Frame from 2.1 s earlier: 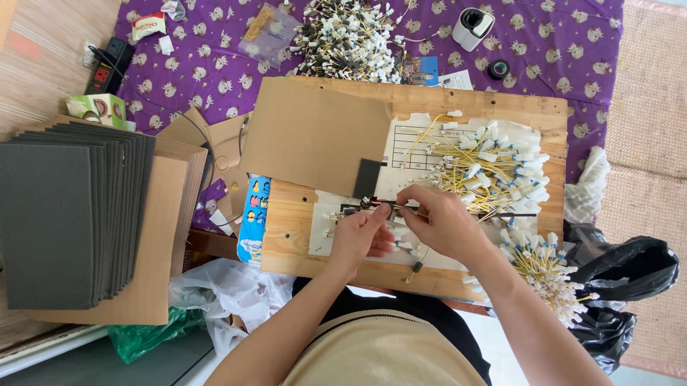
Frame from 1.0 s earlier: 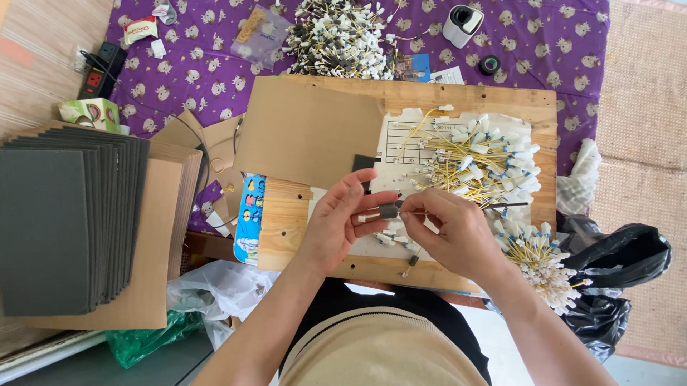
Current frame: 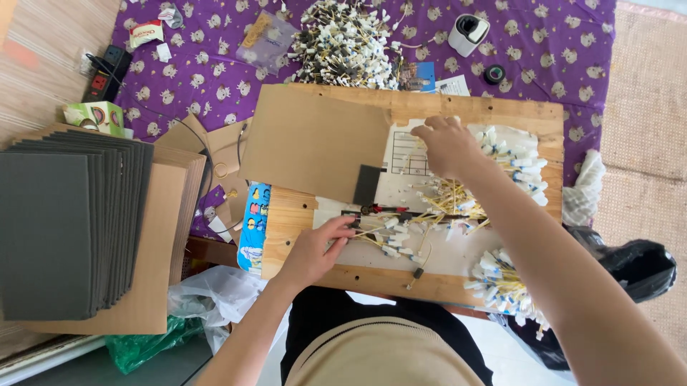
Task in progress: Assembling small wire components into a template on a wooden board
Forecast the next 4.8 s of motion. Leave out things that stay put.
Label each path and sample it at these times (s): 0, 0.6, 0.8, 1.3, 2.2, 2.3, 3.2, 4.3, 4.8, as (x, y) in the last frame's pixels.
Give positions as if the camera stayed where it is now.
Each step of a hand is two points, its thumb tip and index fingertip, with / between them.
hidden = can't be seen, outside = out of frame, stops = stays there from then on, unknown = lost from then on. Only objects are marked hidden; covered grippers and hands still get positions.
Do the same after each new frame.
yellow wire with white connectors: hidden (443, 89) (446, 117) (384, 208) (396, 210) (397, 209) (412, 203) (406, 219) (376, 229)
small dark foam piece: hidden hidden hidden (362, 179) (387, 216) (386, 217) (395, 200) (393, 217) hidden
yellow wire with white connectors: hidden (441, 85) (439, 112) (381, 192) (395, 195) (399, 192) (410, 193) (405, 205) (415, 203)
yellow wire with white connectors: hidden hidden (467, 115) (404, 190) (416, 197) (416, 196) (443, 190) (433, 199) (445, 203)
left hand: (343, 240)/(354, 219) (370, 178)/(369, 162) (372, 181)/(366, 171) (373, 186)/(358, 174) (391, 217)/(387, 222) (390, 213)/(387, 220) (383, 194)/(403, 198) (398, 231)/(396, 185) (377, 239)/(369, 205)
right hand: (430, 151)/(415, 135) (443, 105)/(442, 96) (454, 139)/(444, 133) (388, 212)/(385, 205) (397, 206)/(396, 200) (400, 205)/(397, 200) (412, 208)/(414, 203) (404, 218)/(405, 220) (412, 201)/(400, 193)

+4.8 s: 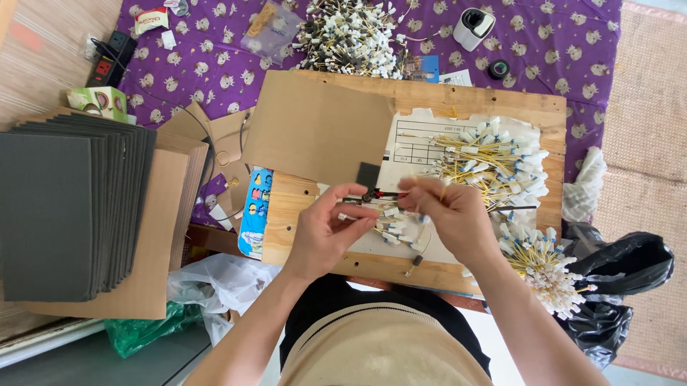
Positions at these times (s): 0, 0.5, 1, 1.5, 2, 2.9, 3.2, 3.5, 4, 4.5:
yellow wire with white connectors: (413, 193) (388, 201) (397, 200) (392, 195) (394, 196) (398, 198) (405, 204) (410, 213) (407, 213) (404, 235)
small dark foam piece: hidden hidden (369, 183) (356, 197) (382, 206) (384, 202) (389, 195) (393, 213) (393, 211) hidden
yellow wire with white connectors: (443, 193) hidden hidden hidden hidden hidden (423, 208) (433, 215) (433, 216) hidden
left hand: (374, 227)/(367, 194) (336, 191)/(334, 183) (377, 183)/(364, 175) (362, 208)/(355, 193) (387, 203)/(384, 207) (379, 209)/(392, 229) (349, 168)/(396, 194) (392, 221)/(394, 199) (362, 180)/(380, 172) (380, 234)/(390, 217)
right hand: (411, 191)/(399, 183) (394, 206)/(383, 196) (395, 211)/(391, 179) (398, 204)/(390, 191) (397, 204)/(389, 193) (400, 193)/(399, 191) (400, 205)/(404, 206) (406, 211)/(411, 214) (414, 222)/(411, 218) (416, 202)/(397, 210)

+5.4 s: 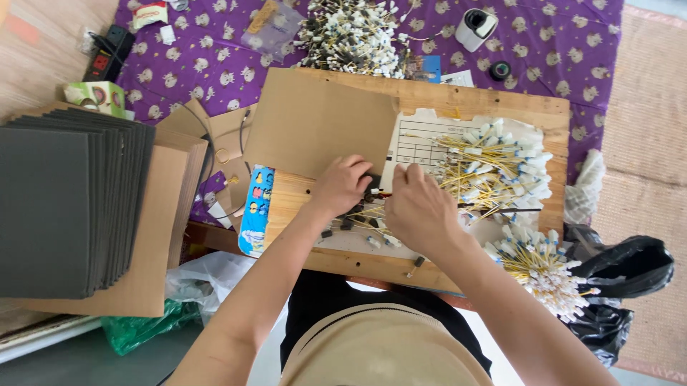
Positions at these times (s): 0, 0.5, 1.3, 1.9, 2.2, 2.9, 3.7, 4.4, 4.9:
yellow wire with white connectors: hidden (392, 197) (400, 198) (402, 195) (414, 199) (425, 212) (375, 230) hidden hidden
small dark foam piece: (372, 181) (368, 186) (390, 206) (388, 208) (398, 197) (408, 206) (350, 224) hidden hidden
yellow wire with white connectors: hidden hidden hidden hidden hidden hidden hidden (472, 154) (413, 205)
left hand: (369, 178)/(371, 168) (369, 190)/(365, 179) (393, 209)/(384, 213) (388, 197)/(379, 211) (378, 191)/(405, 209) (386, 188)/(391, 183) (353, 229)/(358, 223) (372, 163)/(378, 160) (371, 195)/(358, 197)
right hand: (395, 200)/(402, 172) (403, 209)/(399, 180) (407, 206)/(395, 199) (408, 201)/(404, 198) (409, 198)/(412, 198) (423, 213)/(427, 218) (493, 154)/(491, 149) (492, 165)/(483, 157) (449, 218)/(437, 197)

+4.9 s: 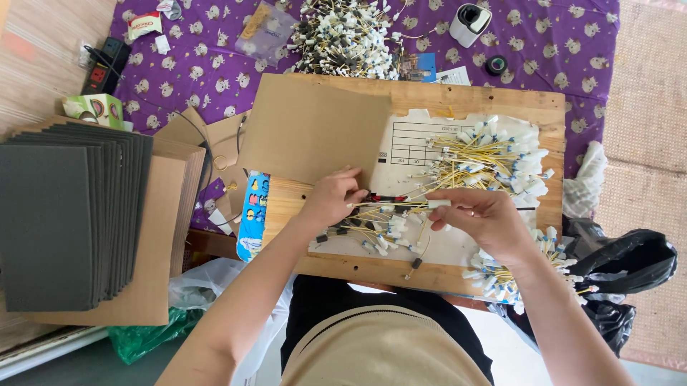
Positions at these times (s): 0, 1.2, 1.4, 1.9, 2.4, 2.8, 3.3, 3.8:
yellow wire with white connectors: (406, 204) (412, 203) (412, 203) (409, 210) (401, 204) (414, 214) (442, 256) (453, 276)
small dark foam piece: (360, 196) (384, 212) (388, 209) (384, 210) (386, 209) (399, 210) (438, 278) (446, 299)
left hand: (367, 194)/(355, 197) (385, 217)/(379, 219) (390, 205)/(383, 213) (390, 198)/(381, 210) (390, 197)/(381, 211) (379, 197)/(404, 219) (427, 270)/(423, 234) (411, 271)/(396, 216)
right hand: (442, 215)/(430, 195) (453, 224)/(447, 207) (454, 223)/(448, 206) (449, 226)/(439, 212) (404, 209)/(395, 207) (417, 219)/(409, 214) (441, 256)/(437, 260) (452, 279)/(455, 289)

